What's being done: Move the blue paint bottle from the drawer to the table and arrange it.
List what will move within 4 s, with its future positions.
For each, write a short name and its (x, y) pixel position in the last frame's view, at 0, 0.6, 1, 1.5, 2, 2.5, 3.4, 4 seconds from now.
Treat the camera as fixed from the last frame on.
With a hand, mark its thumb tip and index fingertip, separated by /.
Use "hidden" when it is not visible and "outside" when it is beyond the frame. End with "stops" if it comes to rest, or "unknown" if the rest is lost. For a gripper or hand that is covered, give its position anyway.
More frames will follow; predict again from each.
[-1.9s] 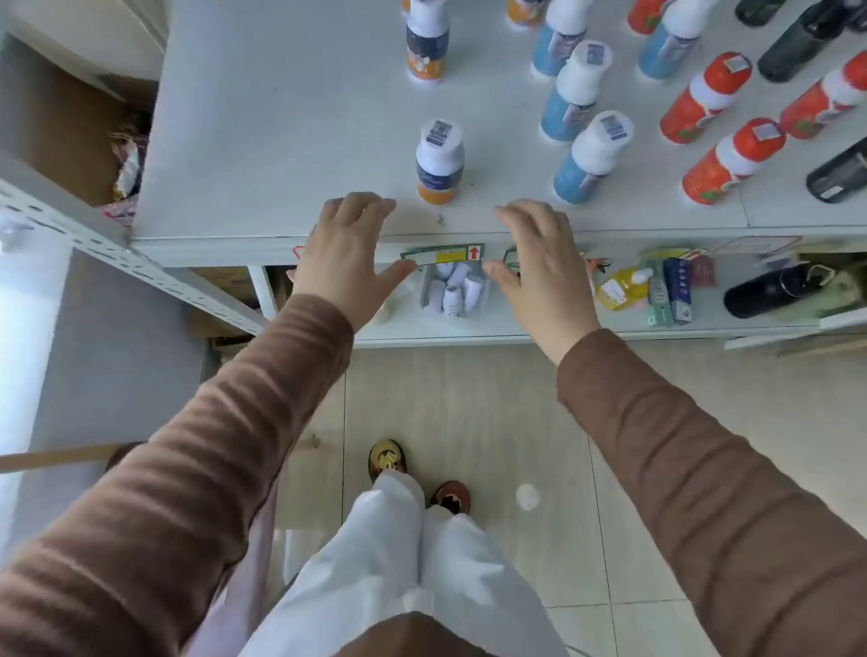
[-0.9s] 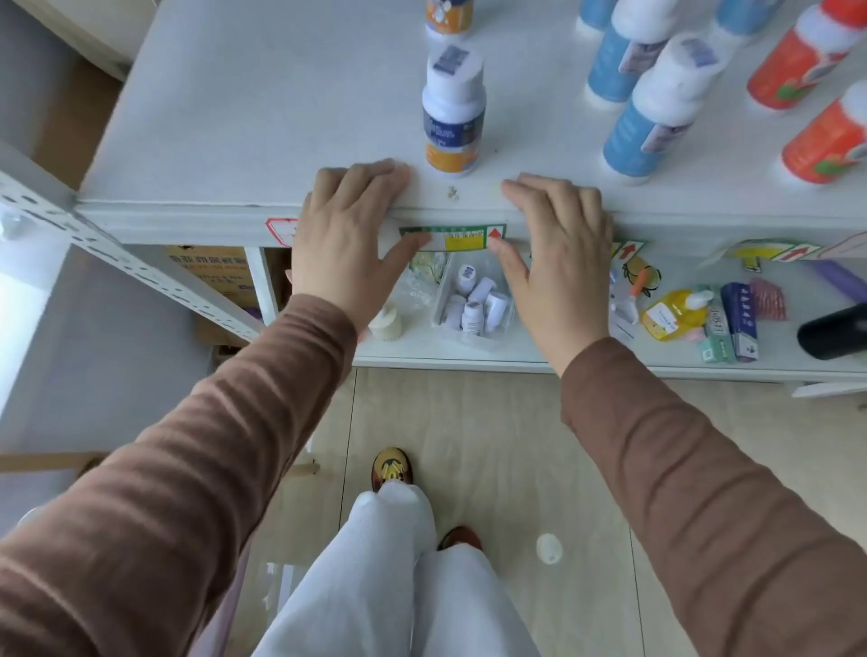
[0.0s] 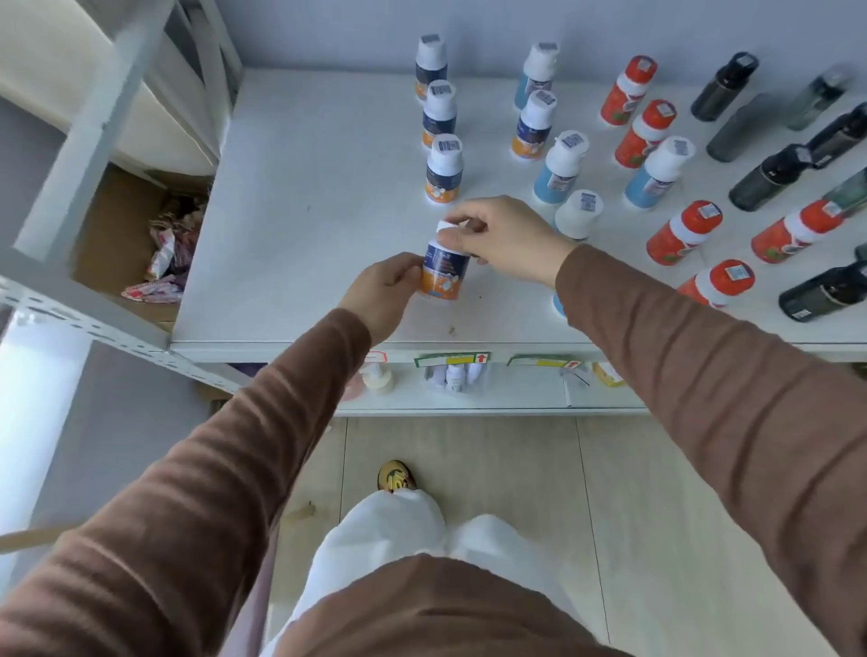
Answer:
white bottle with navy and orange label: (444, 264) (447, 282) stops
white bottle with navy and orange label: (444, 169) (444, 169) (444, 169) (442, 177) (446, 159) (442, 230) stops
left hand: (414, 272)/(432, 270) (424, 275)/(433, 281) (410, 220)/(419, 207) (404, 174)/(412, 171) (421, 160)/(429, 160) (407, 193)/(413, 186) (411, 107)/(421, 113) (432, 129)/(432, 120)
right hand: (438, 236)/(443, 229) (449, 290)/(439, 258) (460, 204)/(456, 168) (449, 149)/(432, 135) (448, 127)/(442, 115) (449, 219)/(430, 200) (441, 81)/(435, 75) (448, 96)/(440, 77)

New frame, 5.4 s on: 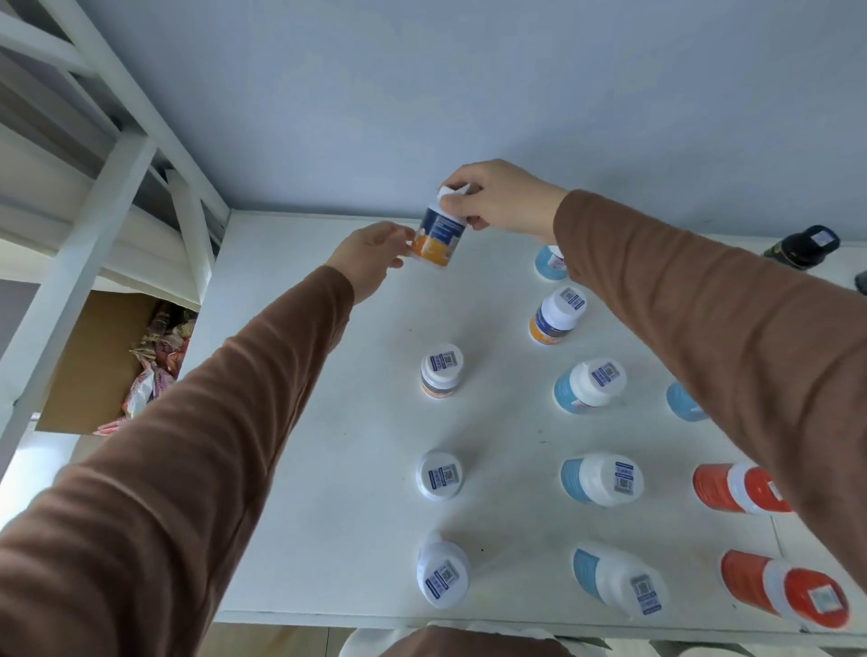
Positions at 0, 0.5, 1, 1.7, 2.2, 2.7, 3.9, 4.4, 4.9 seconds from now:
white bottle with navy and orange label: (440, 228) (440, 242) (441, 288) stops
white bottle with light blue label: (619, 580) (619, 580) (619, 580) (619, 580) (619, 580) (619, 580) (619, 580) (619, 568) (630, 563)
left hand: (401, 235)/(417, 240) (418, 258)/(424, 255) (394, 289)/(401, 276) (489, 415)/(508, 381) outside/(589, 651) (537, 644)/(518, 591) (535, 636)/(526, 580) (577, 576)/(591, 571) (599, 588)/(598, 567)
right hand: (442, 202)/(442, 203) (447, 230)/(431, 207) (454, 283)/(422, 266) (625, 453)/(598, 409) outside/(714, 656) (597, 653)/(625, 600) outside/(662, 594) (639, 579)/(625, 534) (661, 580)/(641, 528)

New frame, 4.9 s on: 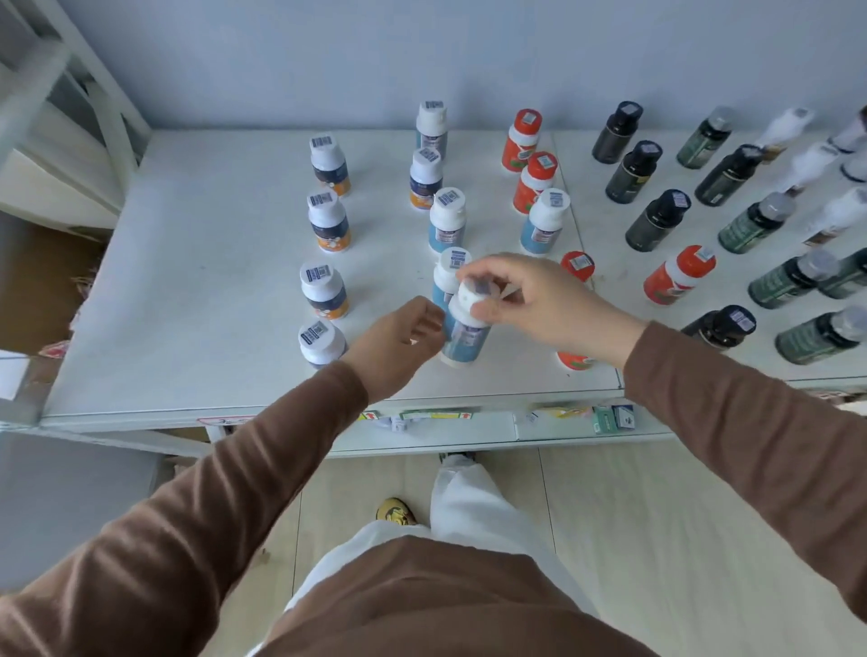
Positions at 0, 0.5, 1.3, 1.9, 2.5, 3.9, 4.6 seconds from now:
white bottle with navy and orange label: (425, 177) (425, 177) (425, 177) (425, 177) (425, 177) (425, 177) (432, 134)
white bottle with light blue label: (467, 322) (461, 341) stops
white bottle with light blue label: (450, 274) (450, 274) (454, 228) (453, 273) stops
left hand: (440, 337)/(443, 329) (427, 317)/(437, 302) (426, 214)/(446, 247) (421, 268)/(429, 260) (412, 217)/(410, 200) (407, 194)/(407, 177) (413, 115)/(426, 146)
right hand: (472, 305)/(458, 275) (459, 344)/(447, 300) (465, 176)/(463, 203) (460, 269)/(438, 239) (458, 210)/(425, 190) (438, 216)/(426, 186) (439, 91)/(439, 110)

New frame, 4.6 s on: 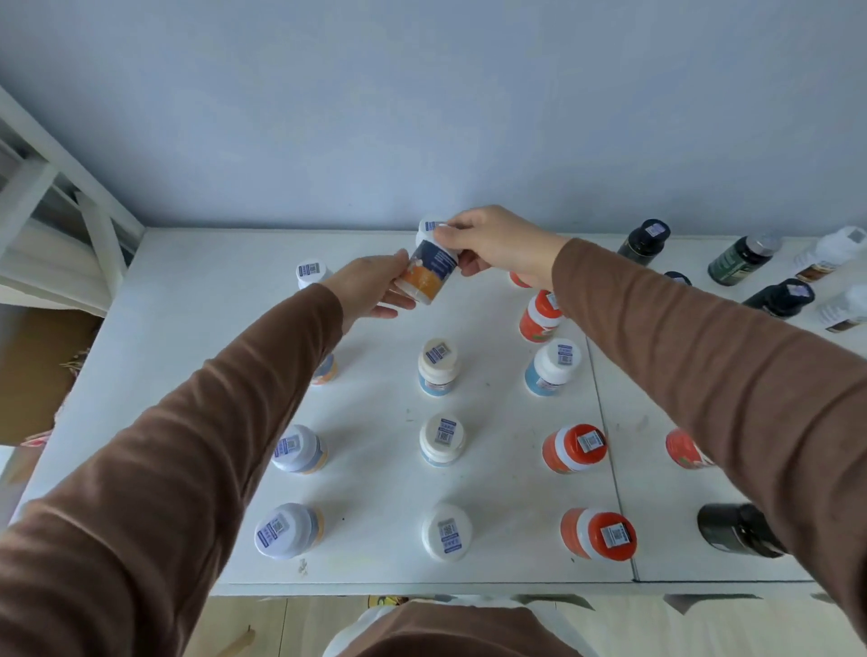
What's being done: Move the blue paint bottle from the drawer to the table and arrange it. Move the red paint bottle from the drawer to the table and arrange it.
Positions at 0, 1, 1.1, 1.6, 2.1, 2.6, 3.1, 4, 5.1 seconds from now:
white bottle with navy and orange label: (428, 268) (330, 227) stops
white bottle with light blue label: (429, 228) (429, 228) (429, 228) (429, 228) (430, 249) (440, 236) (437, 297) stops
left hand: (406, 254)/(421, 281) (291, 243)/(291, 228) (291, 246)/(288, 231) (304, 233)/(308, 214) (390, 256)/(394, 247) (416, 227)/(442, 251) (398, 291)/(402, 277) (531, 571)/(537, 519) (529, 591)/(511, 549)
right hand: (435, 232)/(436, 245) (321, 223)/(320, 199) (316, 229)/(315, 206) (357, 198)/(346, 181) (437, 238)/(420, 220) (443, 188)/(453, 209) (438, 295)/(420, 273) (661, 541)/(650, 499) (581, 592)/(604, 551)

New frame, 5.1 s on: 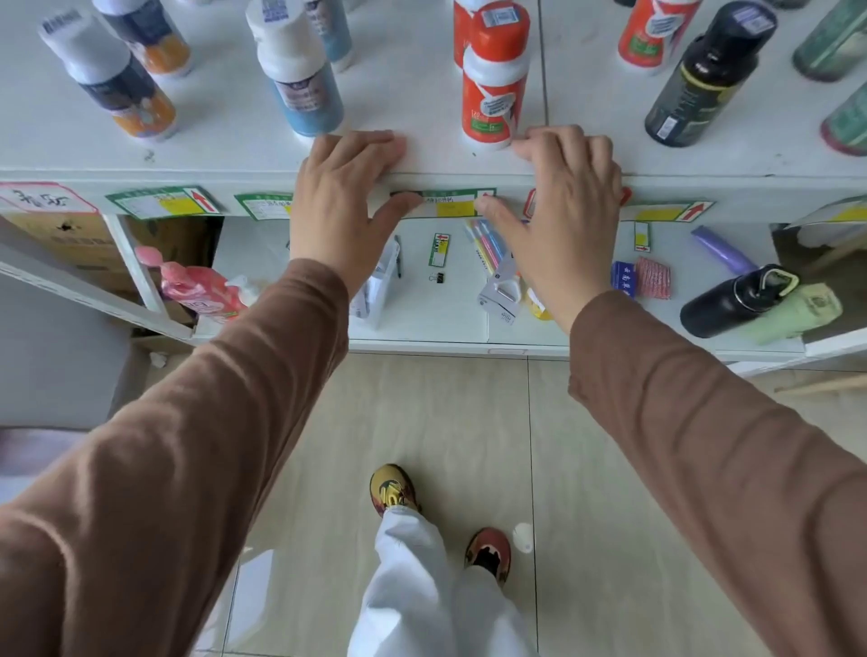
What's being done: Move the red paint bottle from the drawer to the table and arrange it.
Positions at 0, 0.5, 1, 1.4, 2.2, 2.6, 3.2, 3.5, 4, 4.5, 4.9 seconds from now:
red bottle with red cap: (494, 75) (494, 75) (492, 84) (513, 7) (492, 73) stops
red bottle with red cap: (467, 30) (467, 30) (467, 30) (467, 30) (467, 30) (480, 22) outside outside outside stops
left hand: (417, 189)/(400, 150) (412, 201)/(399, 145) (438, 113)/(451, 71) outside/(498, 15) (444, 55)/(461, 41) outside outside outside outside outside outside
right hand: (482, 197)/(517, 152) (499, 202)/(516, 148) (495, 54)/outside outside (494, 48)/(459, 2) outside outside outside outside outside outside

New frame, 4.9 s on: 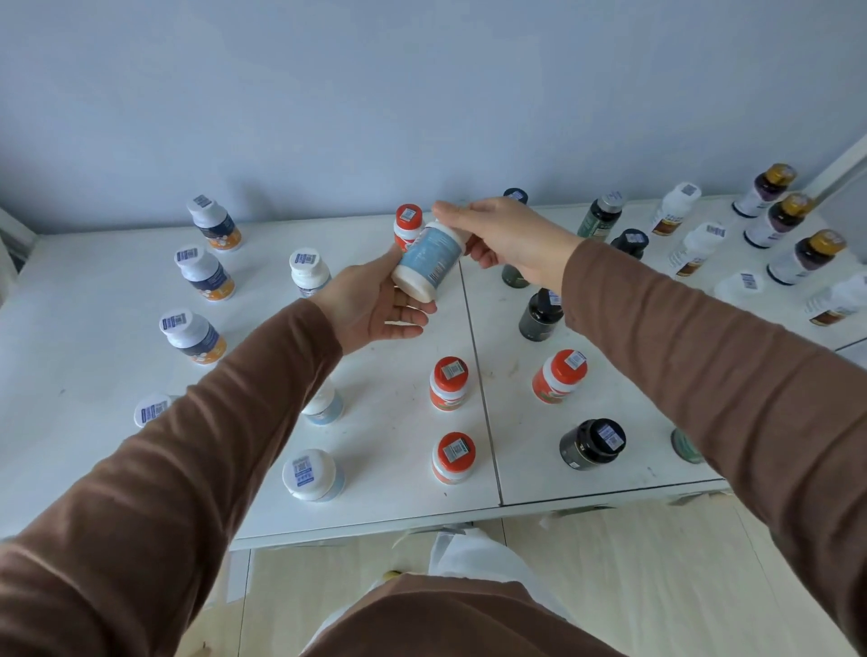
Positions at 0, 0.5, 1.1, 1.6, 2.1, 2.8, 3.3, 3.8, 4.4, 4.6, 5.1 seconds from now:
white bottle with light blue label: (429, 260) (380, 203) (318, 224) stops
red bottle with red cap: (415, 276) (415, 276) (415, 276) (415, 276) (414, 274) (442, 284) (440, 323) stops
red bottle with red cap: (408, 224) (408, 224) (408, 224) (408, 224) (408, 224) (408, 224) (408, 224) (408, 224) (411, 217) (413, 203) (435, 234)
left hand: (399, 248)/(435, 290) (358, 230)/(362, 214) (285, 237)/(281, 226) (304, 218)/(303, 201) (381, 278)/(383, 274) (425, 286)/(445, 298) (411, 317)/(414, 301) (395, 276)/(393, 260) (384, 210)/(401, 232) (387, 198)/(427, 232) (417, 259)/(416, 233)
right hand: (435, 202)/(449, 236) (373, 186)/(375, 167) (309, 223)/(312, 203) (365, 205)/(362, 197) (417, 258)/(411, 238) (442, 252)/(443, 249) (431, 327)/(432, 297) (429, 237)/(422, 214) (412, 175)/(412, 194) (411, 149)/(419, 184) (431, 227)/(425, 208)

